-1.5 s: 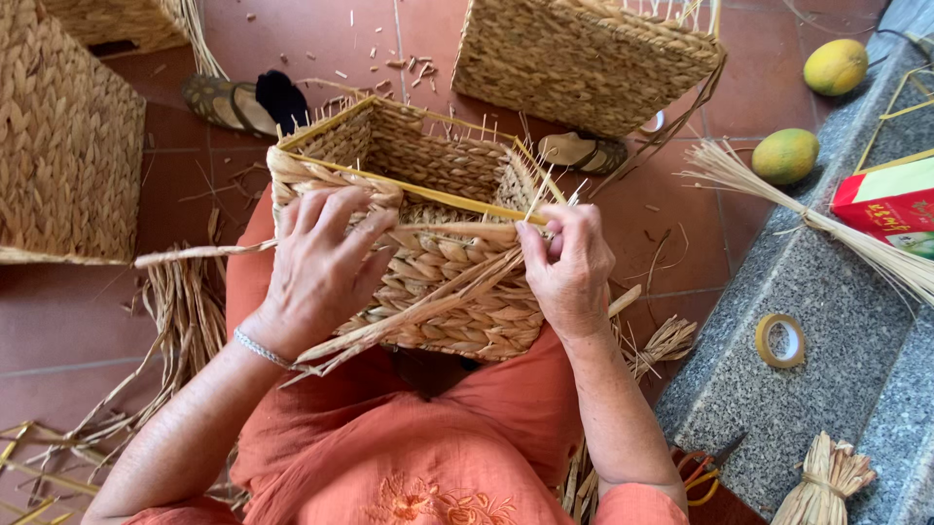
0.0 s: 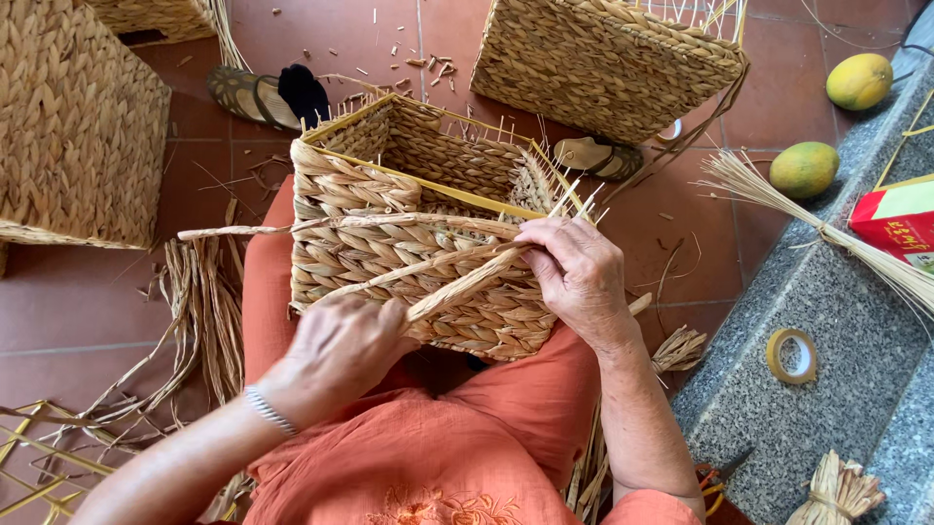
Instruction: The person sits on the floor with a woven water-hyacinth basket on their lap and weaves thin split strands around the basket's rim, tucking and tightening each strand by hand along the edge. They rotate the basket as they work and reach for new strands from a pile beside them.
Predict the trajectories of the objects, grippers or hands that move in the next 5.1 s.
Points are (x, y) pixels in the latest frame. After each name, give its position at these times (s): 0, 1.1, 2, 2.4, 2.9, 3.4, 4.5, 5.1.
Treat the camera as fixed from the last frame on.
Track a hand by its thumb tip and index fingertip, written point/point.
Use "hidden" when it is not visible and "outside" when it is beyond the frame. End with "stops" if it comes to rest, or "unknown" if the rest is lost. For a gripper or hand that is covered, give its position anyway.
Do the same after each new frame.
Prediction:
long wide water-hyacinth strand: (452, 293) (481, 130) (605, 99) (631, 104) (522, 296) (438, 186) (354, 126) (336, 118)
left hand: (408, 338)/(386, 325) (462, 247)/(481, 221) (463, 271)/(506, 260) (485, 224)/(515, 231) (470, 217)/(464, 219) (383, 139)/(379, 123) (526, 245)/(523, 257) (484, 231)/(476, 245)
right hand: (521, 250)/(523, 237) (526, 263)/(523, 251) (515, 282)/(508, 270) (511, 284)/(509, 276) (523, 310)/(539, 289) (522, 262)/(534, 247) (491, 251)/(520, 248) (544, 268)/(584, 218)

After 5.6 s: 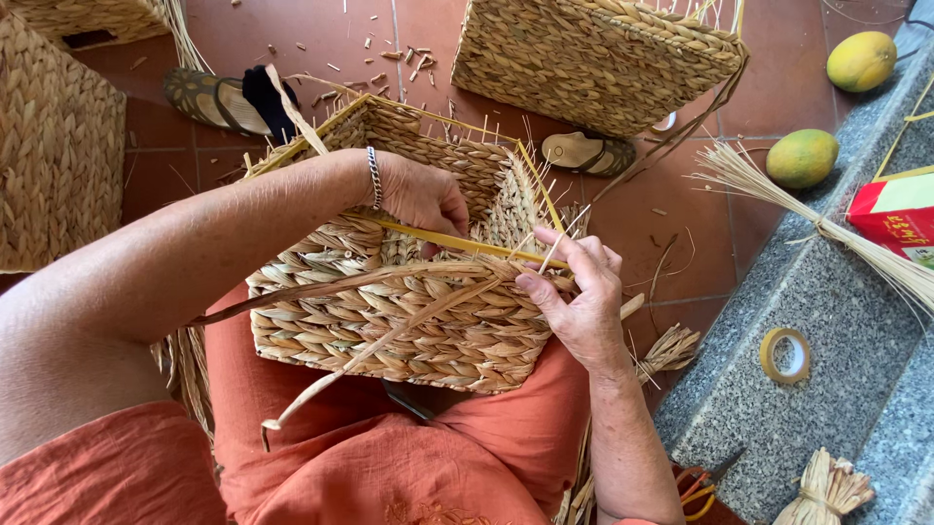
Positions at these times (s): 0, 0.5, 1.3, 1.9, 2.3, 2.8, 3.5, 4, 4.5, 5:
long wide water-hyacinth strand: (306, 131) (300, 117) (342, 169) (440, 290) (486, 403) (547, 376) (553, 369) (534, 398) (528, 409) (525, 409)
left hand: (463, 251)/(456, 254) (453, 233)/(429, 244) (429, 243)/(433, 216) (407, 338)/(391, 320) (449, 502)/(462, 452) (432, 356)/(437, 312) (435, 233)/(434, 228) (434, 222)/(450, 201) (449, 234)/(461, 220) (507, 219)/(518, 214)
right hand: (513, 280)/(536, 230) (513, 274)/(543, 237) (513, 266)/(545, 229) (519, 310)/(520, 300) (468, 315)/(454, 293) (545, 269)/(560, 269) (557, 251)/(588, 270) (541, 305)/(561, 323) (510, 318)/(531, 329) (494, 327)/(518, 334)

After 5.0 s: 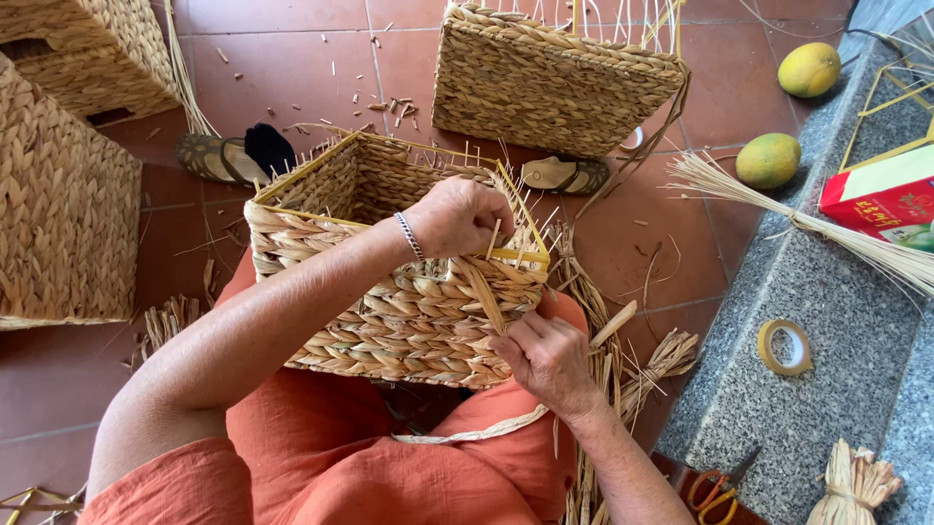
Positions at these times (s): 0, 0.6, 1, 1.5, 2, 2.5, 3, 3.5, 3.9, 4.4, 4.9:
woven basket with yellow wire rim: (397, 262) (391, 262) (393, 263) (393, 264) (400, 266) (398, 260) (402, 263) (413, 260) stops
long wide water-hyacinth strand: (528, 419) (524, 414) (526, 413) (526, 412) (530, 414) (540, 410) (549, 398) (557, 386) (555, 386) (558, 388) (549, 391)
left hand: (493, 236)/(503, 230) (500, 250)/(501, 245) (505, 235)/(503, 226) (525, 198)/(519, 200) (507, 195)/(507, 178) (480, 254)/(483, 238) (464, 265)/(474, 236) (481, 250)/(485, 235) (464, 225)/(472, 203) (471, 240)/(471, 228) (505, 254)/(506, 243)
right hand: (490, 339)/(515, 345) (490, 299)/(495, 267) (487, 296)/(492, 268) (498, 276)/(515, 258) (510, 272)/(514, 263) (515, 275)/(513, 264) (497, 261)/(501, 242) (523, 272)/(512, 250) (520, 247)/(507, 219) (571, 309)/(566, 270) (557, 320)/(581, 245)

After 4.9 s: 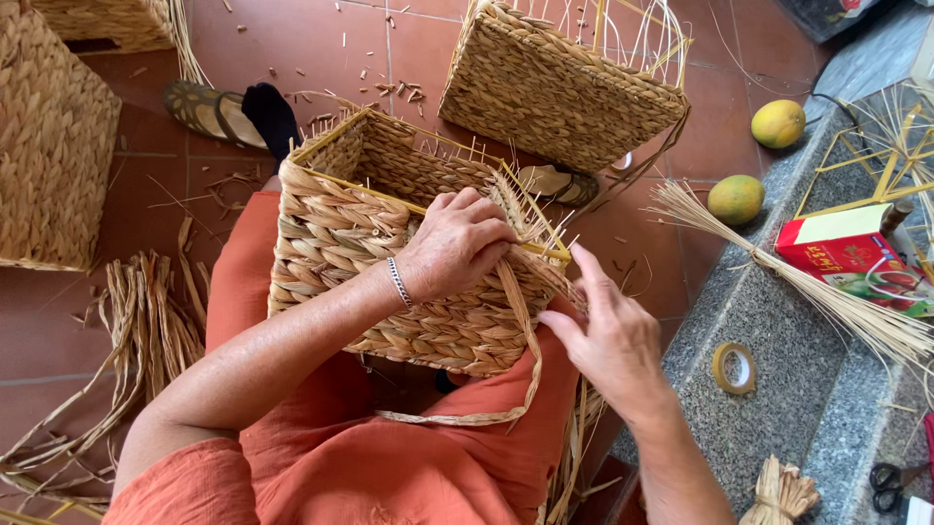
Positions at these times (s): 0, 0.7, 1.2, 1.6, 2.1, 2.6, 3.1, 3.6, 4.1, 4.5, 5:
woven basket with yellow wire rim: (416, 245) (410, 247) (408, 248) (405, 246) (399, 242) (399, 243) (399, 245) (397, 244) stops
long wide water-hyacinth strand: (533, 386) (523, 394) (522, 392) (517, 388) (480, 341) (598, 352) (591, 373) (576, 388) (587, 403) (610, 416) (629, 456)
left hand: (504, 250)/(507, 240) (501, 249)/(487, 245) (494, 245)/(469, 242) (463, 271)/(488, 250) (475, 256)/(482, 238) (468, 270)/(490, 255) (485, 251)/(480, 235) (497, 271)/(515, 244) (464, 290)/(470, 276) (488, 246)/(487, 235) (489, 248)/(482, 238)
right hand: (545, 320)/(579, 251) (504, 289)/(518, 291) (521, 272)/(538, 275) (531, 258)/(535, 249) (514, 259)/(514, 255) (523, 261)/(524, 251) (506, 272)/(514, 262) (510, 266)/(520, 247) (503, 260)/(529, 257) (526, 262)/(539, 269) (505, 299)/(513, 319)

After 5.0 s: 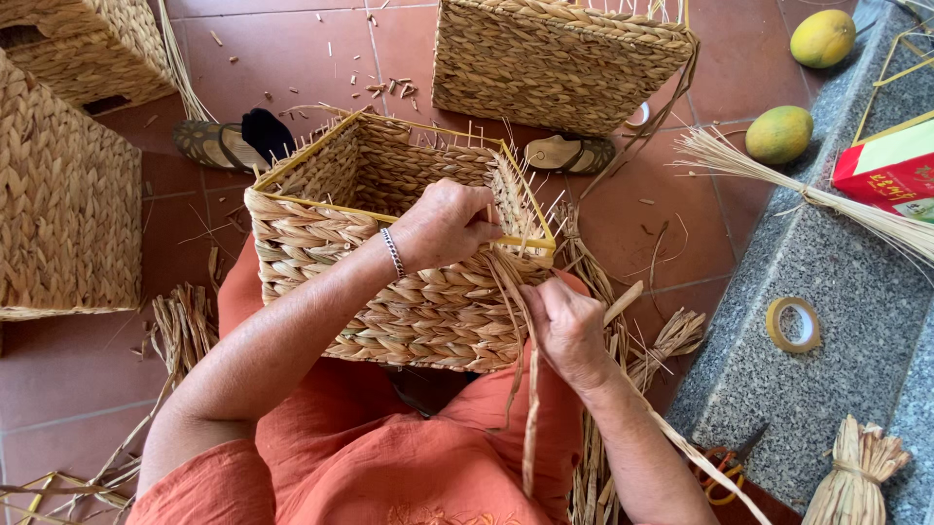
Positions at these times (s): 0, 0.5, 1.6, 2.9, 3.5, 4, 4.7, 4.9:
woven basket with yellow wire rim: (397, 245) (394, 244) (381, 226) (380, 243) stops
long wide water-hyacinth strand: (671, 435) hidden (589, 347) hidden hidden hidden hidden hidden
left hand: (497, 235)/(488, 226) (500, 232)/(501, 196) (416, 243)/(438, 217) (481, 265)/(476, 261) (498, 250)/(500, 241) (507, 250)/(508, 241) (515, 178)/(513, 190) (491, 213)/(496, 219)
right hand: (521, 285)/(533, 304) (508, 311)/(549, 275) (461, 297)/(467, 281) (515, 274)/(533, 275) (542, 313)/(559, 296) (733, 324)/(744, 324) (507, 292)/(518, 280) (508, 289)/(518, 272)

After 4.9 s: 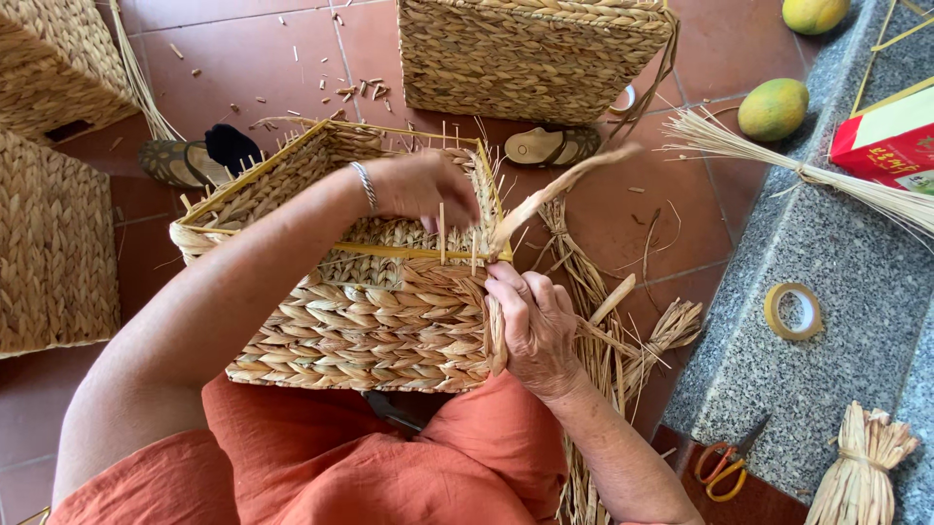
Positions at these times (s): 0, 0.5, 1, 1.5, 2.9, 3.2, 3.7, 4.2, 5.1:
woven basket with yellow wire rim: (355, 260) (350, 259) (351, 259) (343, 259) (346, 252) (345, 261) (346, 261) (349, 258) (335, 253)
left hand: (470, 218)/(477, 223) (468, 245)/(467, 245) (402, 133)/(381, 125) (421, 45)/(430, 88) (427, 250)/(445, 215) (468, 302)/(460, 276) (456, 293)/(440, 279) (467, 276)/(483, 258) (469, 256)/(479, 259)
right hand: (490, 299)/(497, 283) (484, 295)/(501, 280) (490, 302)/(495, 292) (509, 270)/(505, 262) (637, 312)/(628, 316) (690, 284)/(682, 294) (686, 242)/(679, 255) (734, 303)/(708, 302) (510, 312)/(521, 288)

